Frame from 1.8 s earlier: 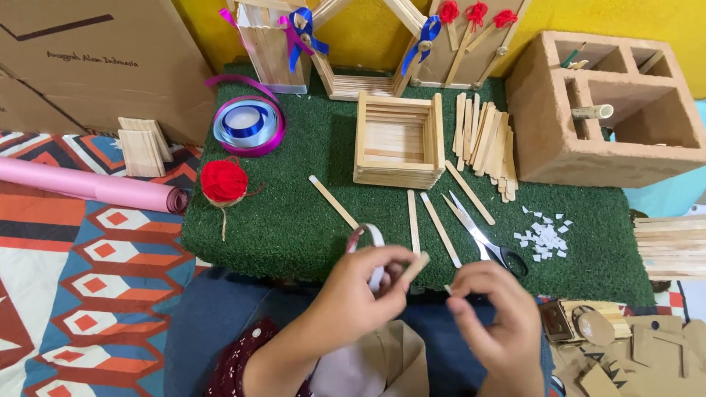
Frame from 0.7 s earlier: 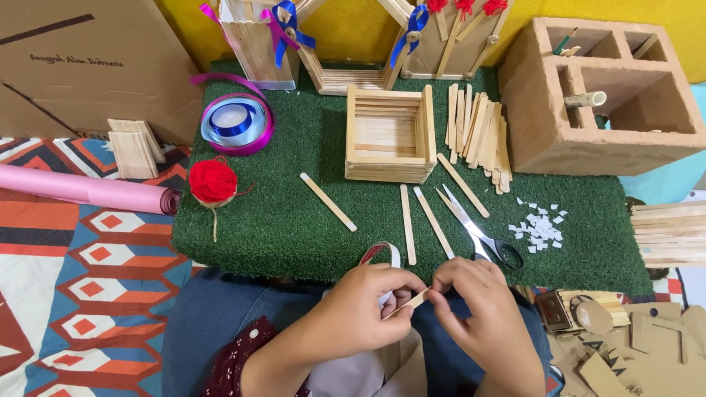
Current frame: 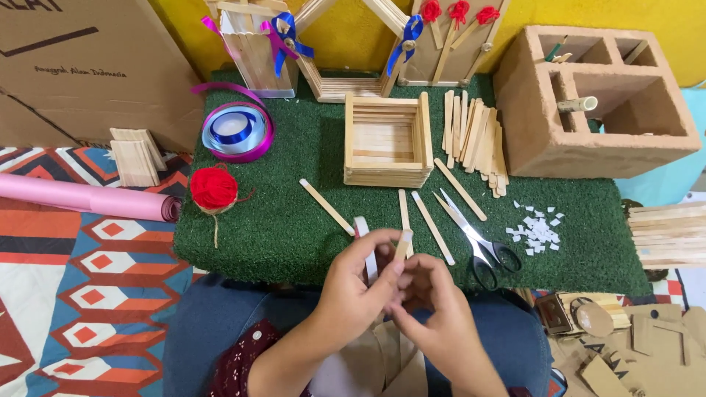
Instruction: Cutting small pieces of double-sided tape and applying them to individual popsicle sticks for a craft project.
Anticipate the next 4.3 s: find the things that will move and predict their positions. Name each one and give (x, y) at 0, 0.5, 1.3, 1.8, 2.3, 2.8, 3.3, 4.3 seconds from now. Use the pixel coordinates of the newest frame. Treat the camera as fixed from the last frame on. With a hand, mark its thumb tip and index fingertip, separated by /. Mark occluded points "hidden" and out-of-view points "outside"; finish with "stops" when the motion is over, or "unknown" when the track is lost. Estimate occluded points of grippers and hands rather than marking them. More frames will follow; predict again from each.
roll of white double-sided tape: (365, 245) (371, 231) (384, 233) (383, 237) (381, 297) (385, 298) (390, 296) (400, 283)
black-handled scissors: (474, 238) (474, 238) (483, 245) (440, 285) (435, 297) (437, 301) (440, 302) (465, 236)
wooden popsicle stick: (399, 260) (422, 229) stops
left hand: (402, 271)/(406, 241) (381, 268)/(389, 218) (382, 270)/(400, 255) (381, 267)/(390, 252) (385, 296)/(404, 279) (383, 305)/(404, 284) (387, 305)/(405, 288) (396, 287)/(413, 257)
right hand: (390, 312)/(401, 265) (429, 260)/(434, 247) (498, 283)/(499, 252) (447, 333)/(446, 278) (461, 332)/(445, 293) (466, 337)/(446, 296) (467, 332)/(449, 301) (466, 271)/(466, 259)

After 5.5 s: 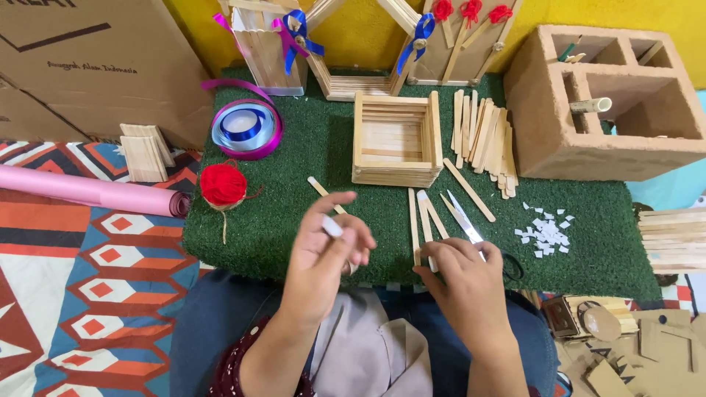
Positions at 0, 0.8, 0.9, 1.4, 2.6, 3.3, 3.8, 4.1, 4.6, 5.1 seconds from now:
roll of white double-sided tape: (335, 234) (382, 258) (397, 286) (405, 301) (398, 277) (370, 236) (397, 239) (403, 241) (429, 254) (390, 265)
wooden popsicle stick: (415, 228) (388, 285) (403, 300) (417, 304) (417, 275) (416, 232) (413, 226) stops
left hand: (354, 233)/(352, 195) (397, 277)/(399, 238) (413, 301)/(425, 278) (414, 313)/(432, 300) (417, 283)/(429, 260) (377, 251)/(376, 204) (407, 281)/(414, 237) (415, 294)/(426, 238) (420, 296)/(434, 261) (391, 270)/(405, 237)
right hand: (420, 270)/(422, 251) (439, 295)/(446, 280) (448, 288)/(451, 284) (445, 299)/(445, 291) (456, 268)/(474, 250) (418, 278)/(425, 257) (434, 273)/(437, 262) (416, 279)/(429, 261) (436, 280)/(440, 276) (486, 277)/(498, 257)

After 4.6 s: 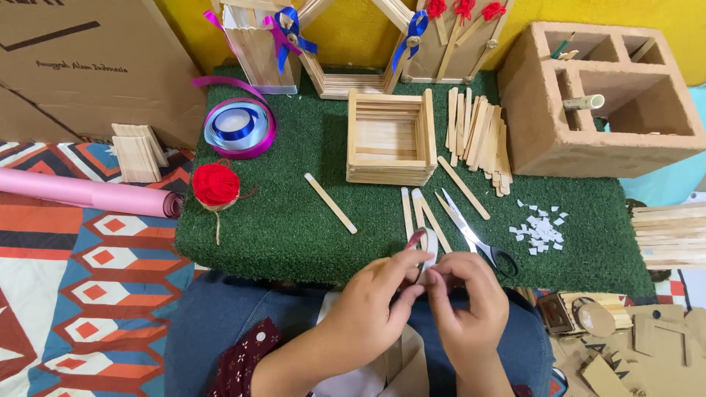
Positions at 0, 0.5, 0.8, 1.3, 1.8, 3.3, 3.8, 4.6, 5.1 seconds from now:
roll of white double-sided tape: (424, 251) (385, 263) (384, 271) (388, 280) (385, 297) (396, 288) (407, 291) (425, 317) (331, 233)
black-handled scissors: (472, 237) (471, 237) (485, 245) (442, 298) (445, 302) (477, 235) stops
left hand: (415, 294)/(429, 258) (386, 268)/(400, 235) (385, 270)/(402, 245) (384, 294)/(404, 253) (392, 302)/(407, 284) (396, 293)/(413, 256) (411, 294)/(426, 255) (426, 326)/(444, 260) (349, 239)/(346, 197)
right hand: (431, 277)/(435, 273) (482, 273)/(493, 253) (500, 284)/(503, 248) (464, 343)/(447, 295) (449, 354)/(445, 305) (485, 268)/(496, 245) (445, 274)/(453, 258) (447, 267)/(454, 262) (418, 269)/(414, 246)

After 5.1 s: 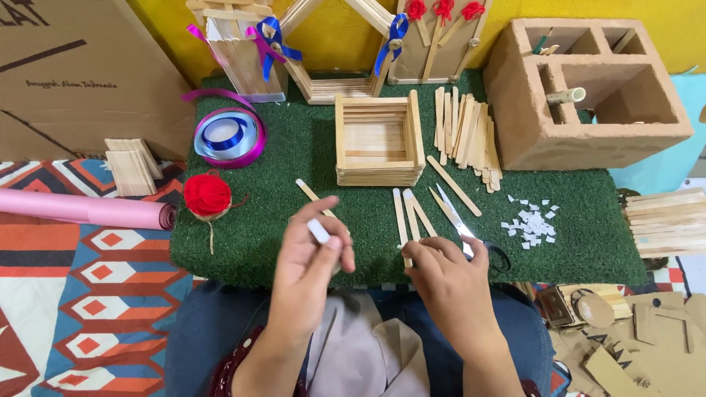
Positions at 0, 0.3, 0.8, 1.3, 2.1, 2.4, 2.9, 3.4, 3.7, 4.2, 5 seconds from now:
roll of white double-sided tape: (321, 236) (389, 279) (361, 250) (357, 249) (354, 248) (354, 248) (367, 245) (367, 259) (375, 250) (379, 242) (384, 239)
wooden popsicle stick: (402, 226) (423, 239) (365, 248) (369, 263) (367, 267) (375, 282) (374, 258) (396, 221) (390, 221) stops
left hand: (338, 242)/(334, 200) (416, 291)/(420, 276) (392, 262)/(403, 252) (402, 271)/(409, 262) (401, 273)/(407, 263) (405, 278)/(409, 266) (404, 270)/(412, 256) (385, 271)/(387, 238) (380, 271)/(391, 226) (392, 281)/(403, 226) (394, 282)/(404, 247)
right hand: (410, 269)/(405, 246) (454, 261)/(472, 261) (424, 287)/(427, 276) (416, 279)/(418, 276) (416, 279)/(417, 277) (416, 277)/(421, 274) (421, 282)/(427, 259) (421, 257)/(424, 251) (419, 260)/(418, 250) (424, 275)/(426, 252) (415, 286)/(420, 269)

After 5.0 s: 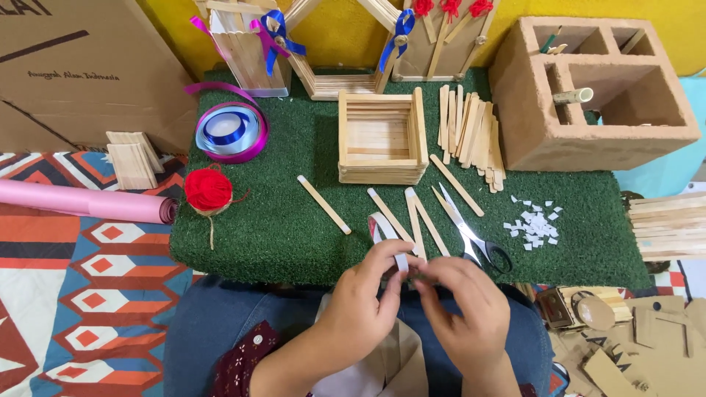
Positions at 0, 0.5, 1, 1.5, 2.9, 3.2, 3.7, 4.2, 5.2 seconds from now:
roll of white double-sided tape: (388, 238) (392, 230) (381, 255) (377, 288) (388, 277) (403, 287) (410, 302) (411, 285) (357, 241)
black-handled scissors: (466, 232) (469, 233) (479, 249) (434, 294) (470, 234) (461, 235) stops
wooden popsicle stick: (457, 185) (457, 185) (457, 185) (457, 185) (457, 185) (457, 185) (457, 185) (457, 185) (371, 251)
left hand: (398, 282)/(409, 246) (391, 284)/(421, 258) (385, 267)/(391, 247) (387, 299)/(407, 277) (389, 287)/(398, 251) (404, 296)/(416, 254) (415, 304)/(428, 255) (412, 295)/(392, 205) (397, 260)/(402, 250)
right hand: (419, 286)/(424, 269) (474, 272)/(484, 247) (496, 297)/(486, 250) (443, 353)/(443, 293) (481, 274)/(500, 248) (472, 271)/(487, 251) (435, 274)/(443, 260) (444, 262)/(448, 255) (447, 267)/(447, 258)

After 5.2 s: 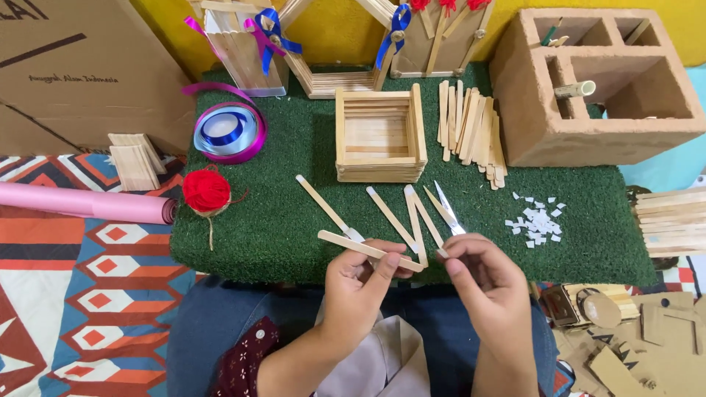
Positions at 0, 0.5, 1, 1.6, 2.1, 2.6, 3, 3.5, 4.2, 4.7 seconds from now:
roll of white double-sided tape: (356, 241) (354, 243) (352, 244) (359, 251) (370, 251) (357, 249) (358, 249) (393, 260) (404, 239) (391, 244)
wooden popsicle stick: (371, 251) (372, 260) (371, 262) (379, 279) (376, 257) (376, 274) (375, 276) (467, 194) (474, 200) (474, 200)
left hand: (396, 260)/(402, 250) (402, 267)/(408, 257) (402, 266)/(408, 258) (412, 275)/(418, 264) (402, 265)/(407, 255) (411, 274)/(414, 266) (411, 275)/(415, 268) (392, 277)/(395, 216) (407, 292)/(418, 241) (398, 275)/(405, 250)
right hand: (448, 268)/(447, 258) (423, 279)/(425, 274) (421, 277)/(425, 274) (423, 273)/(433, 275) (436, 270)/(437, 255) (428, 278)/(432, 273) (427, 272)/(447, 269) (495, 242)/(499, 233) (419, 281)/(423, 243) (460, 255)/(465, 236)

